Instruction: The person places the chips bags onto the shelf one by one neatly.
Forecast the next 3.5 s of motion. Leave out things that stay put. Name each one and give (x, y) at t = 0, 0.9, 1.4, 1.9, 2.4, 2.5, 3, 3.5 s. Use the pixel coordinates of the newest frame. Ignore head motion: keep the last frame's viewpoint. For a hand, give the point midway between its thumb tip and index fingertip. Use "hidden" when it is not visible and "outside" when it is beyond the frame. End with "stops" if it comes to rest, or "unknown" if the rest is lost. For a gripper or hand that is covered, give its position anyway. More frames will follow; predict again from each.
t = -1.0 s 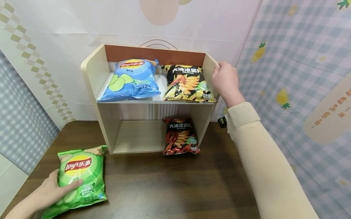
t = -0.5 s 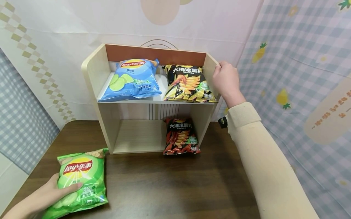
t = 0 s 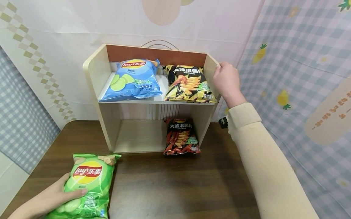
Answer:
green Lay's chips bag: (88, 189) (121, 180) (133, 163) (137, 155) (137, 156) (137, 156) (137, 156) (140, 149)
left hand: (81, 181) (117, 172) (129, 158) (132, 149) (127, 155) (126, 157) (128, 160) (130, 153)

